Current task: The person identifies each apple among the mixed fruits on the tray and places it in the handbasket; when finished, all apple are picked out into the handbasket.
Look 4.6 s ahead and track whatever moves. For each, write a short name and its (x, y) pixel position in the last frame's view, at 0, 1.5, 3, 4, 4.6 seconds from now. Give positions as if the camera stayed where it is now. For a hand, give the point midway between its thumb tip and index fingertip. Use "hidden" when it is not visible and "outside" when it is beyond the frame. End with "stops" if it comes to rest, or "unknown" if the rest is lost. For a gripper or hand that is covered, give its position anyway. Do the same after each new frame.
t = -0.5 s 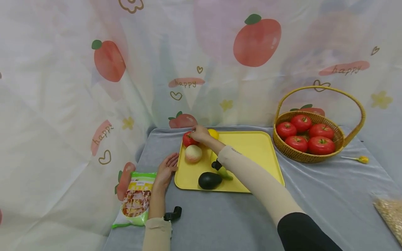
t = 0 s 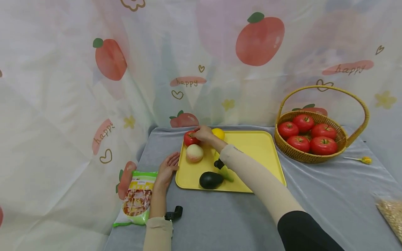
red apple: (192, 139) (197, 133) (217, 132) (235, 130) (252, 128)
right hand: (201, 133) (205, 127) (226, 126) (245, 124) (262, 122)

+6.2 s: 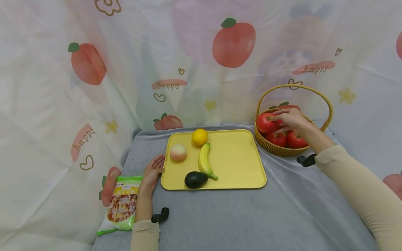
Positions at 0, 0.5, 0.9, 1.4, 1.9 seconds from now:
red apple: (267, 123) (278, 123) (284, 124) (284, 124) hidden
right hand: (277, 116) (287, 117) (293, 119) (294, 119) unknown

